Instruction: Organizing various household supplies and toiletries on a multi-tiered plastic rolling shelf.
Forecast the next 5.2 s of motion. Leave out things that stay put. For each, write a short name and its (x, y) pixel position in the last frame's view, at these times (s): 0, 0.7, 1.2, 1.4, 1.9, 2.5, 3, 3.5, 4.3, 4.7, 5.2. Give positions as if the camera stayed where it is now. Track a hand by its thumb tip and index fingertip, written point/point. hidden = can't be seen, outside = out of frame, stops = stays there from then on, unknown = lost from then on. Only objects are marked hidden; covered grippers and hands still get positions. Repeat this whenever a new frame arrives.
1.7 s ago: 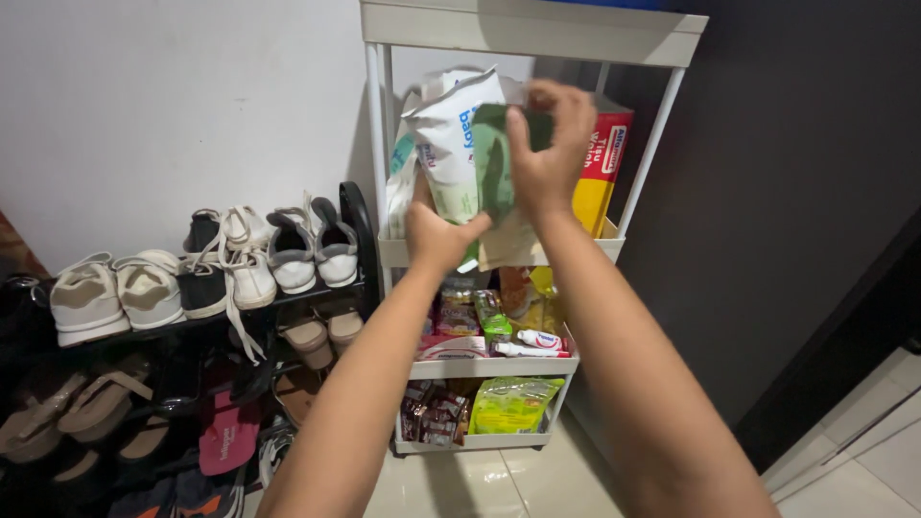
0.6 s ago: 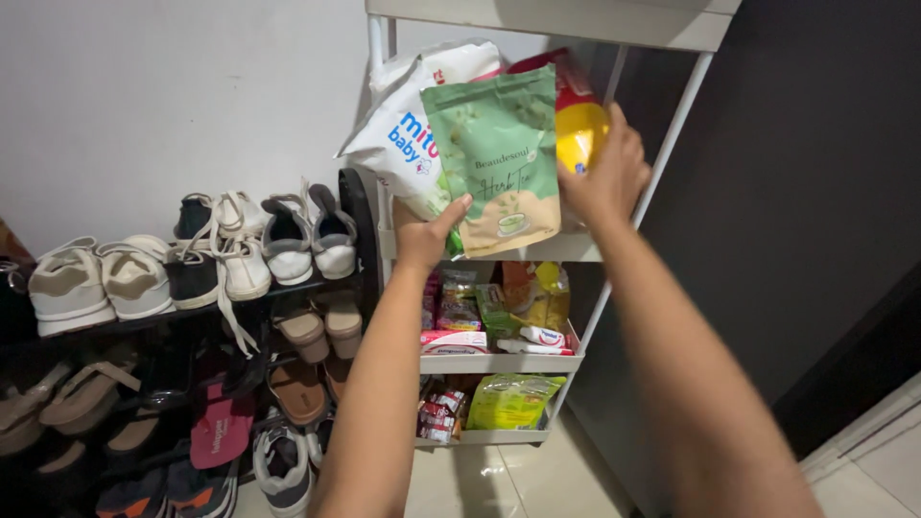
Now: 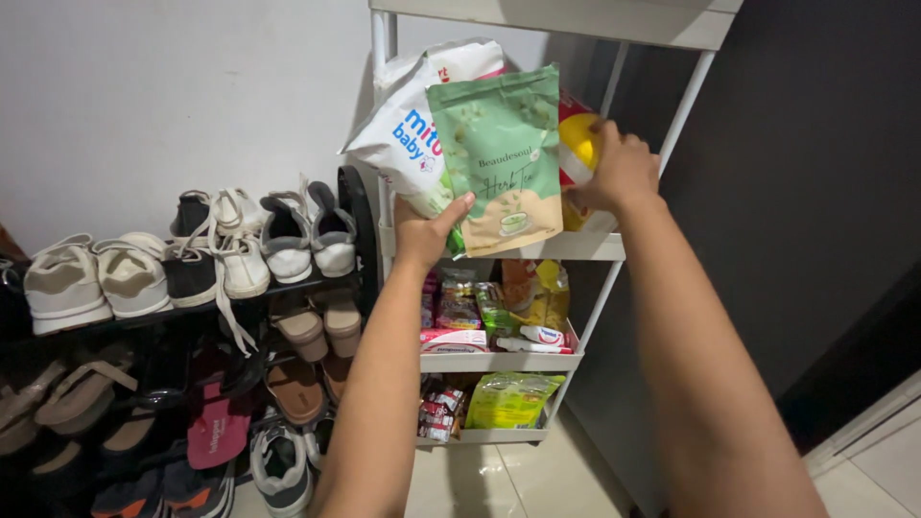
red and yellow facial tissue pack: (581, 151) (584, 152) (582, 150) (589, 115) (607, 162) (624, 137) (609, 161) (597, 160) (573, 144) (576, 138) (594, 147)
right hand: (570, 201)/(598, 127) (559, 174)/(611, 120) (568, 186)/(599, 112) (576, 149)/(627, 78) (576, 168)/(658, 114) (602, 129)/(655, 90) (564, 163)/(588, 125) (552, 160)/(607, 117) (559, 162)/(564, 141) (573, 151)/(591, 134) (554, 192)/(612, 179)

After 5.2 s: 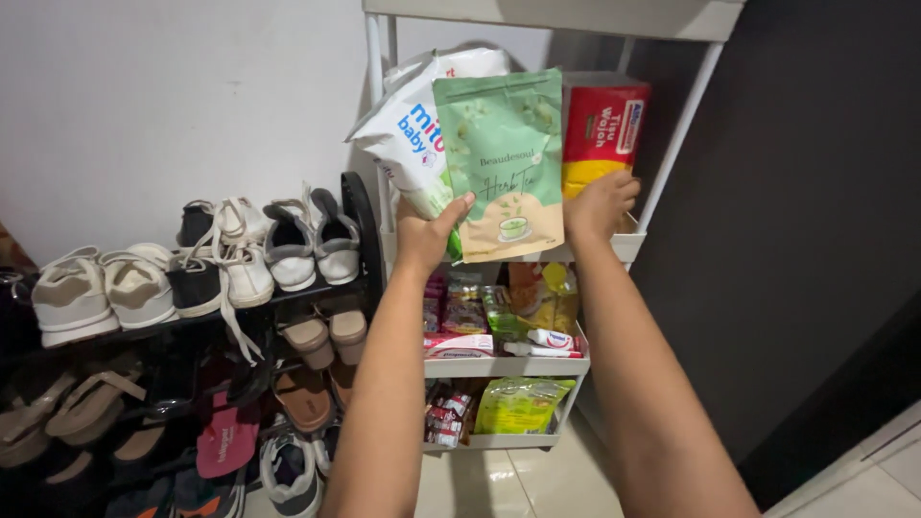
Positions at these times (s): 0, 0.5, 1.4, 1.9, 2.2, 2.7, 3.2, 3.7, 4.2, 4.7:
green herb tea pouch: (504, 165) (505, 162) (499, 158) (626, 112) (608, 155) (587, 154) (583, 153) (632, 173) (624, 180) (624, 180)
white Mitu baby wipes pack: (409, 145) (410, 141) (417, 135) (541, 87) (539, 136) (550, 105) (564, 100) hidden hidden hidden
red and yellow facial tissue pack: (602, 144) (609, 143) (622, 107) stops
white and pink Alfamart cotton pack: (468, 65) (471, 62) (443, 68) (463, 143) (464, 144) (460, 142) (460, 144) (460, 144) (470, 147) (648, 85)
left hand: (467, 200)/(453, 181) (468, 195)/(453, 174) (432, 180)/(434, 166) (437, 166)/(423, 154) (435, 167)/(418, 159) (429, 168)/(418, 158) (428, 169)/(419, 157) (427, 169)/(417, 157) (419, 170)/(426, 153) (450, 176)/(449, 164)
right hand: (561, 192)/(621, 177) (597, 152)/(610, 167) (496, 181)/(502, 156) (605, 134)/(630, 109) (593, 173)/(620, 139) (553, 199)/(585, 131) (527, 199)/(620, 128) (545, 185)/(554, 154) (496, 168)/(550, 97) (653, 116)/(694, 63)

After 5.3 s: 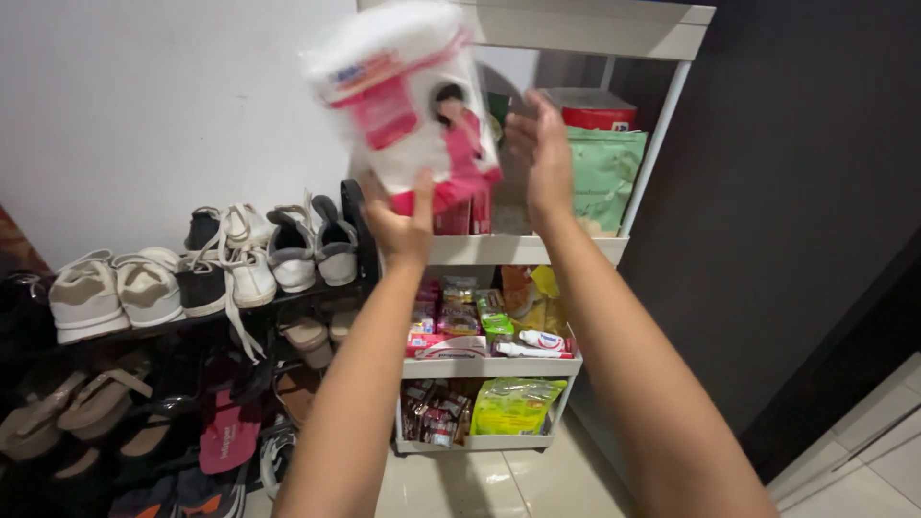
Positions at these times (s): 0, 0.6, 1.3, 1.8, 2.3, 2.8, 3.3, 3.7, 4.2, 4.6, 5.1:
white and pink Alfamart cotton pack: (407, 108) (407, 110) (391, 119) (408, 116) (545, 82) (478, 142) (468, 147) (477, 143) (449, 156) stops
red and white HIT box: (452, 219) (451, 211) (472, 158) (485, 196) (485, 196) (485, 196) (485, 196) (485, 196) (485, 196) (483, 185) (483, 194)
left hand: (429, 174)/(388, 152) (427, 172)/(380, 156) (416, 178)/(377, 163) (430, 180)/(400, 168) (449, 200)/(449, 200) (396, 176)/(416, 168) (425, 179)/(426, 173) (446, 180)/(438, 172) (462, 187)/(436, 175) stops
right hand: (551, 113)/(530, 97) (471, 197)/(489, 160) (480, 194)/(499, 149) (530, 134)/(527, 116) (539, 123)/(569, 99) (478, 168)/(533, 141) (472, 180)/(509, 148) (451, 178)/(499, 156) (479, 200)/(519, 140) (471, 195)/(527, 156) (510, 192)/(512, 177)

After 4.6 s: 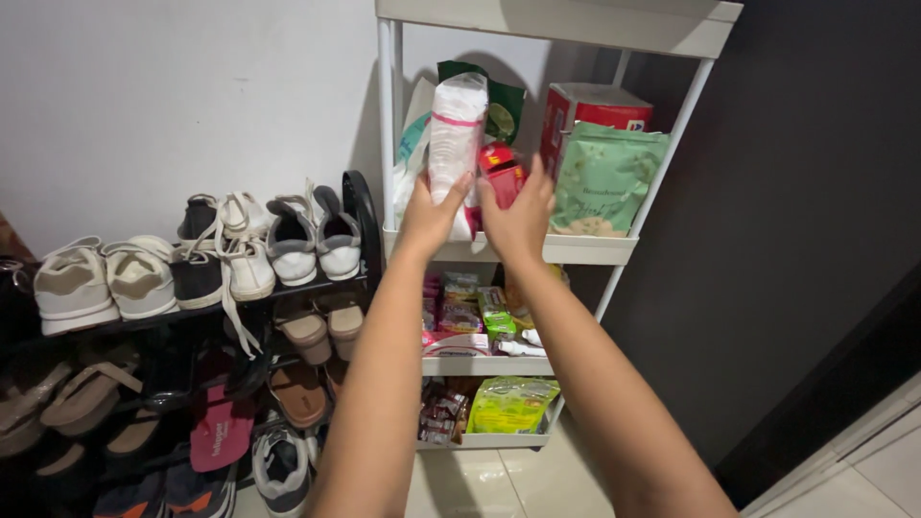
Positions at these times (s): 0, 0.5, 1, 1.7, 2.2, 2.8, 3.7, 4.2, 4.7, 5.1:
green herb tea pouch: (606, 180) (606, 180) (606, 180) (606, 180) (606, 180) (606, 180) (595, 170) (585, 176) (559, 140) (528, 151)
white and pink Alfamart cotton pack: (456, 148) (452, 148) (452, 149) (451, 150) (447, 141) hidden hidden (473, 109) stops
red and white HIT box: (502, 177) (490, 186) (490, 186) (500, 188) (507, 137) (474, 149) (442, 149) (437, 147) (444, 158) (430, 160)
dark blue HIT box: hidden hidden (531, 158) (521, 161) (540, 105) (466, 71) (417, 75) (409, 76) (418, 87) (397, 94)
left hand: (468, 178)/(442, 162) (467, 176)/(436, 164) (466, 174)/(438, 163) (464, 176)/(439, 162) (464, 173)/(421, 158) (488, 191)/(441, 122) (463, 178)/(402, 124) (457, 177)/(398, 128) (463, 187)/(404, 132) (455, 191)/(415, 152)
right hand: (481, 187)/(541, 147) (519, 185)/(521, 169) (517, 192)/(514, 181) (470, 199)/(544, 161) (484, 180)/(557, 126) (495, 170)/(513, 101) (559, 179)/(631, 173) (563, 210)/(596, 180) (544, 174)/(592, 146) (515, 187)/(557, 178)

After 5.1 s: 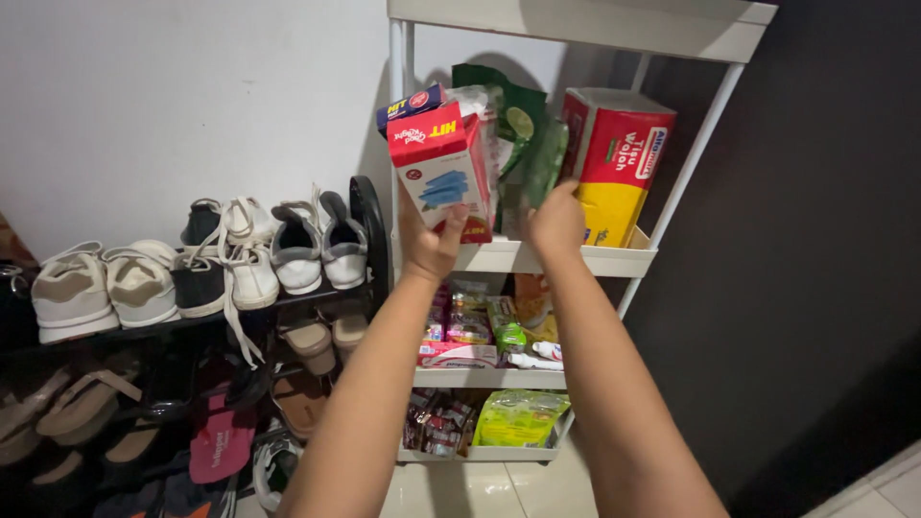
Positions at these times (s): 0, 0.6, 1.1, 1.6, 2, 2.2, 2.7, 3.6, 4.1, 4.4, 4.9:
green herb tea pouch: (541, 167) (590, 145) stops
white and pink Alfamart cotton pack: (481, 122) (490, 146) (534, 169) (566, 197) (574, 186) (554, 187) (550, 193) (577, 208) stops
red and white HIT box: (442, 173) (430, 162) (453, 167) (488, 175) (469, 171) (469, 170) (473, 172) (451, 158) (462, 163) (466, 167) (448, 140)
dark blue HIT box: (410, 108) (414, 84) (451, 79) hidden hidden hidden hidden hidden hidden hidden hidden
left hand: (467, 205)/(428, 165) (450, 189)/(432, 169) (474, 199)/(459, 173) (502, 194)/(474, 161) (479, 186)/(464, 166) (482, 186)/(466, 168) (484, 190)/(467, 166) (461, 185)/(411, 134) (471, 187)/(426, 137) (474, 188)/(436, 140) (462, 168)/(450, 142)
right hand: (526, 198)/(568, 189) (490, 193)/(499, 171) (565, 176)/(563, 171) (575, 208)/(613, 173) (617, 221)/(641, 192) (589, 224)/(602, 198) (559, 236)/(573, 223) (471, 228)/(466, 216) (465, 245)/(487, 231) (497, 185)/(462, 198) (489, 191)/(466, 200)

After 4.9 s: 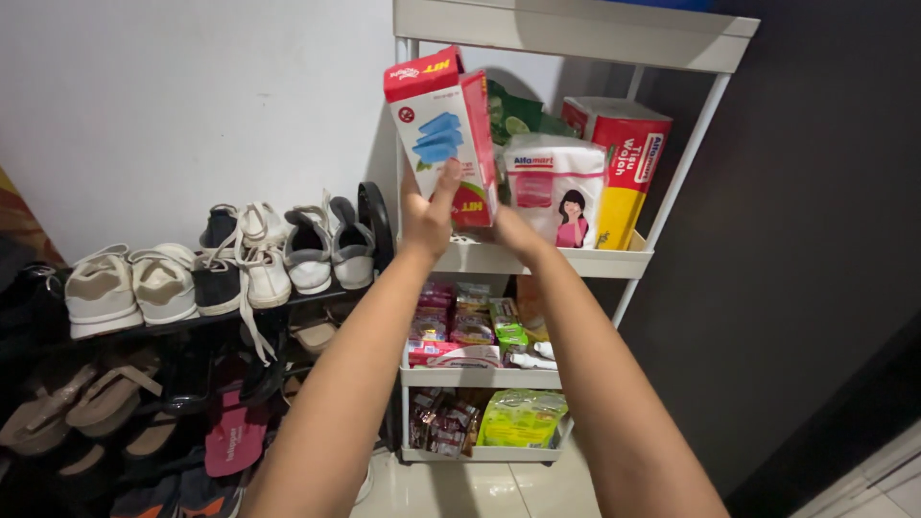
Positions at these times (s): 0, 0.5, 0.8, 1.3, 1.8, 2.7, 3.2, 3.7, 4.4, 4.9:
white and pink Alfamart cotton pack: (554, 191) (554, 191) (554, 191) (554, 191) (554, 191) (554, 191) (499, 179) (493, 179) (493, 174) (498, 184)
red and white HIT box: (442, 140) (453, 169) (465, 175) (464, 176) (463, 180) (470, 175) (547, 180) (546, 190) (522, 189) (571, 186)
dark blue HIT box: hidden (477, 127) (508, 168) (644, 144) (601, 197) (629, 217) stops
left hand: (455, 165)/(445, 142) (466, 184)/(457, 166) (473, 190)/(478, 185) (475, 184)/(460, 171) (475, 185)/(456, 173) (477, 185)/(477, 182) (497, 189)/(471, 180) (501, 199)/(451, 170) (502, 214)/(443, 169) (500, 215)/(448, 172)
right hand: (485, 191)/(464, 200) (523, 222)/(514, 220) (502, 192)/(504, 170) (660, 180)/(682, 162) (588, 212)/(651, 169) (474, 214)/(512, 158) (557, 205)/(570, 172) (549, 204)/(552, 184) (544, 204)/(569, 135) (559, 184)/(594, 143)

